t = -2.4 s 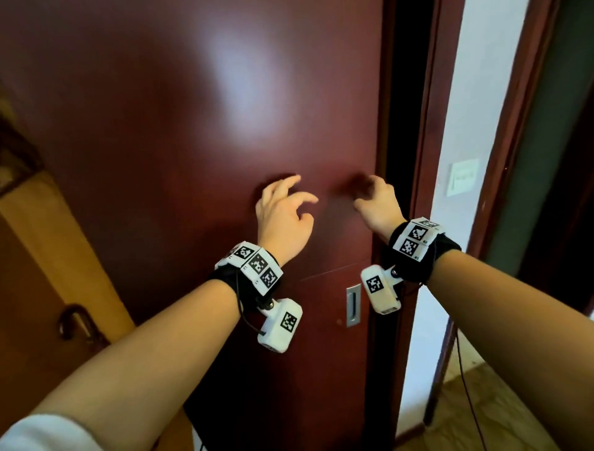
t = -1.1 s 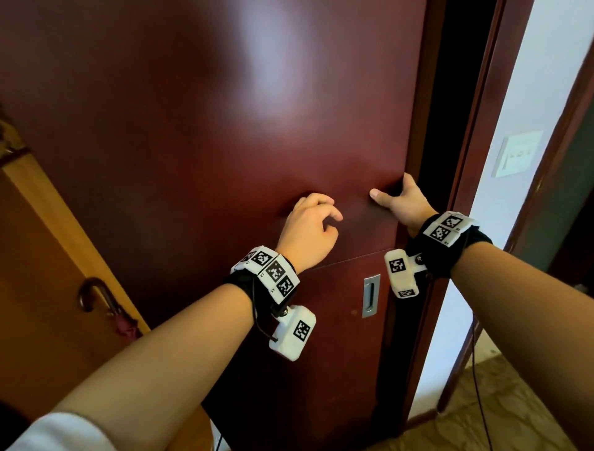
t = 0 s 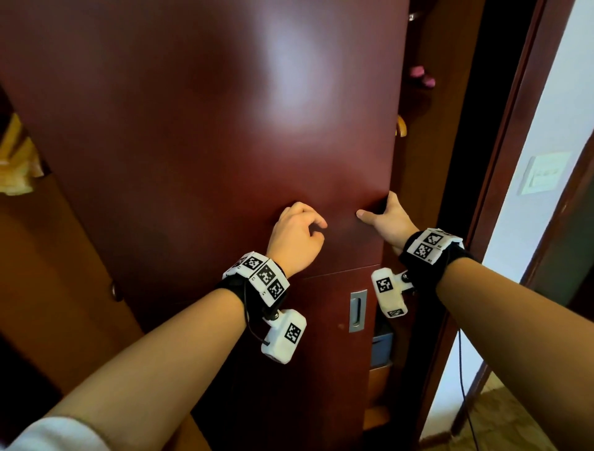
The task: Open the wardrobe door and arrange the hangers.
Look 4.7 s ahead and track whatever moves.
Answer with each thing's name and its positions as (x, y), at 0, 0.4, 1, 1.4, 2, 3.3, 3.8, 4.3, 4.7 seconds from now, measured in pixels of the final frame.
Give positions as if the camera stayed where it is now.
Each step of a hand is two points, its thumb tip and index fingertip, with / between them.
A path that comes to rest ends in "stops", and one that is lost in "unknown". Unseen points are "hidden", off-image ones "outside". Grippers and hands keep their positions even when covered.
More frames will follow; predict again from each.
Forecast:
dark red sliding door with left-side handle: hidden hidden hidden hidden hidden (75, 181) (13, 205) outside outside
left hand: (315, 233)/(325, 229) (275, 220)/(287, 215) (57, 154)/(14, 129) (57, 175)/(94, 182) (74, 181)/(101, 188) (30, 186)/(43, 177) outside outside outside
right hand: (353, 212)/(372, 193) (343, 210)/(382, 188) (145, 141)/(132, 70) (11, 137)/outside (27, 170)/(45, 158) (10, 170)/(3, 168) outside outside outside

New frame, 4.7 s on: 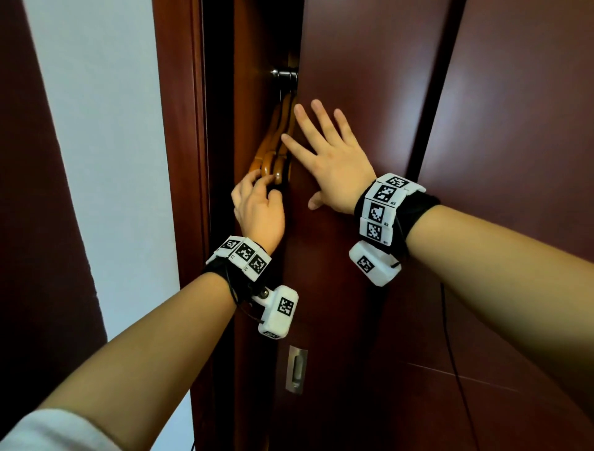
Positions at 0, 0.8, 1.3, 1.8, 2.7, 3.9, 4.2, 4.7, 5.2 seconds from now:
dark red sliding door with right-side handle: (520, 279) (520, 279) (520, 279) (520, 279) (520, 279) (511, 255) (476, 244) (439, 230) (491, 198)
dark red sliding door with left-side handle: (339, 223) (328, 223) (319, 227) hidden hidden hidden hidden hidden hidden
left hand: (273, 189)/(273, 175) (251, 204)/(246, 174) (247, 215)/(246, 189) (282, 227)/(275, 198) outside outside outside outside outside
right hand: (315, 207)/(288, 132) (260, 197)/(237, 121) (246, 194)/(228, 116) (288, 200)/(267, 147) outside outside outside outside outside

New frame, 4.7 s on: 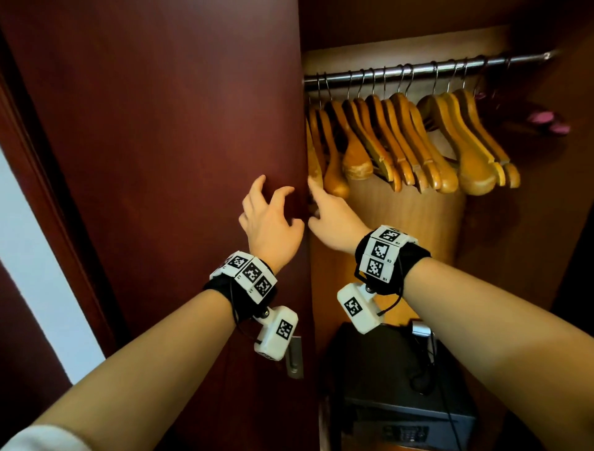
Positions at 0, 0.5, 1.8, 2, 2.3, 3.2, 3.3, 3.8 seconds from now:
dark red sliding door with right-side handle: (186, 205) (208, 177) stops
wide rounded wooden hanger: (332, 158) (332, 158) (332, 158) (332, 158) (335, 154) (381, 119) (387, 116) (436, 115)
wide wooden hanger with worn end: (353, 144) (353, 144) (374, 131) (370, 127) (368, 122) (382, 127) (388, 126) (375, 116)
thin light wooden hanger: (369, 144) (369, 144) (369, 144) (369, 144) (369, 144) (369, 144) (384, 119) (385, 136)
left hand: (297, 221)/(293, 189) (326, 192)/(331, 165) (336, 190)/(333, 161) (325, 188)/(323, 163) (319, 186)/(316, 162) (345, 158)/(342, 143) (351, 155)/(348, 139) (367, 168)/(360, 145)
right hand: (311, 218)/(310, 174) (334, 190)/(320, 169) (361, 177)/(356, 160) (352, 174)/(349, 161) (344, 171)/(346, 162) (379, 166)/(368, 141) (392, 158)/(381, 131) (399, 168)/(413, 144)

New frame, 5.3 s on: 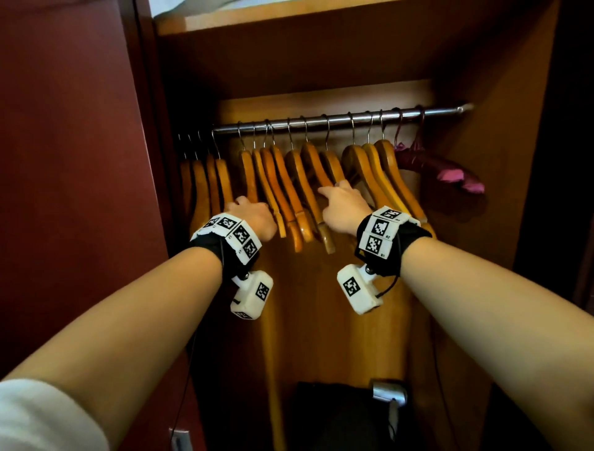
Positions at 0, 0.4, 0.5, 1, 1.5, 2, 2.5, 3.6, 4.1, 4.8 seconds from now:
wide wooden hanger with worn end: (250, 181) (243, 200) stops
thin light wooden hanger: (268, 191) (261, 178) (264, 178) (261, 182) (262, 193) stops
reddish wooden hanger: (279, 193) (271, 171) (273, 171) (272, 180) (276, 179) (273, 193) stops
brown wooden hanger: (291, 191) (281, 167) (284, 171) (285, 175) (292, 165) (288, 188) stops
slim brown wooden hanger: (307, 191) (307, 191) (307, 191) (299, 180) (303, 165) (301, 186) stops
orange-brown wooden hanger: (318, 169) (318, 181) (321, 181) (332, 180) (336, 180) (338, 174) (333, 172) (337, 171) (334, 174) (332, 175)
dark rounded wooden hanger: (336, 168) (336, 168) (336, 168) (336, 168) (354, 182) (369, 199) (353, 178) (349, 173) (343, 178) (342, 176)
broad honey wooden hanger: (369, 179) (369, 179) (369, 179) (369, 179) (369, 179) (369, 179) (369, 179) (364, 183) (345, 183) (356, 195)
thin yellow wooden hanger: (385, 179) (385, 179) (385, 179) (385, 179) (385, 179) (401, 176) (394, 178) (402, 192) stops
dark brown wooden hanger: (403, 184) (403, 184) (403, 184) (403, 184) (403, 184) (408, 172) (402, 173) (413, 188) stops
burgundy padded satin hanger: (430, 165) (430, 165) (430, 165) (430, 165) (430, 165) (430, 165) (430, 165) (420, 153) (413, 166) (425, 153)
left hand: (262, 228)/(261, 212) (326, 217)/(318, 198) (329, 225)/(314, 202) (316, 226)/(305, 204) (343, 202)/(330, 186) (385, 220)/(358, 195) (376, 214)/(358, 199) (418, 222)/(398, 194) (418, 241)/(403, 214) (407, 251)/(393, 205)
right hand: (332, 209)/(320, 189) (328, 226)/(335, 205) (329, 231)/(335, 211) (350, 219)/(353, 219) (354, 200)/(360, 189) (398, 226)/(411, 200) (398, 202)/(401, 178) (420, 168)/(426, 141) (426, 192)/(422, 167) (410, 185)/(416, 167)

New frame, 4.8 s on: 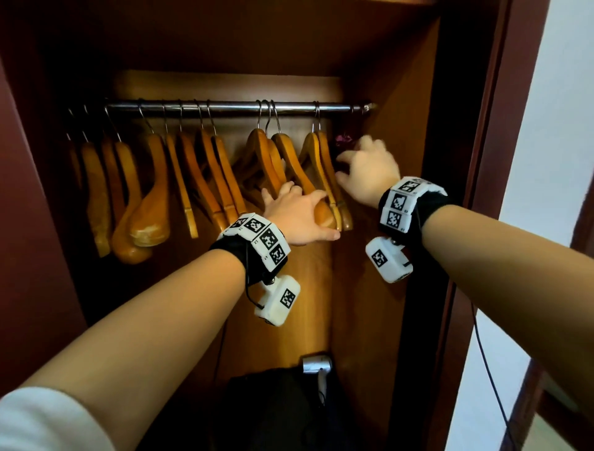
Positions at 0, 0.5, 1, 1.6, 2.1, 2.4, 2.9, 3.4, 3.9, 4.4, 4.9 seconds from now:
dark red sliding door with right-side handle: (26, 251) (26, 251) (26, 251) (26, 251) (26, 251) (26, 251) (26, 251) outside outside outside (239, 423)
dark rounded wooden hanger: (278, 165) (283, 167) (286, 167) (290, 184) (290, 184) (290, 184) (290, 184) (290, 184) (290, 184) (290, 184) hidden
broad honey wooden hanger: (304, 181) (313, 186) stops
thin yellow wooden hanger: (325, 181) (329, 168) (320, 172) (320, 194) stops
dark brown wooden hanger: (334, 177) (341, 165) (338, 167) (355, 167) (396, 176) stops
burgundy padded satin hanger: (347, 144) (362, 159) stops
left hand: (341, 233)/(324, 192) (331, 243)/(324, 196) (335, 240)/(320, 189) (275, 221)/(284, 199) (277, 218)/(285, 197) (211, 237)/(214, 228) (70, 428)/(85, 426) outside outside outside outside/(305, 449)
right hand: (338, 173)/(341, 157) (339, 215)/(347, 186) (334, 212)/(325, 195) (343, 208)/(331, 190) (301, 191)/(297, 165) (226, 216)/(214, 185) (76, 363)/(107, 307) (93, 361)/(106, 331) (138, 356)/(149, 328) (228, 340)/(233, 314) (309, 327)/(309, 307)

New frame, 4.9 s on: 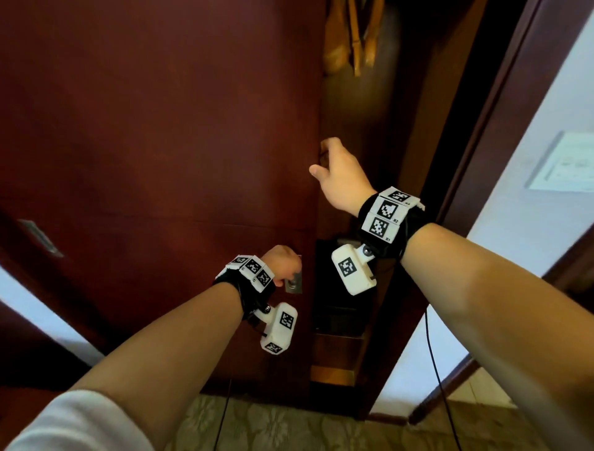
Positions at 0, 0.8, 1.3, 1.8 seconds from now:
dark red sliding door with right-side handle: (190, 158) (208, 145) (260, 161) (296, 173)
left hand: (295, 268)/(300, 266) (327, 278)/(332, 271) (364, 286)/(370, 280) (390, 290)/(395, 286)
right hand: (312, 166)/(318, 150) (358, 170)/(362, 156) (415, 170)/(426, 167) (428, 195)/(427, 193)

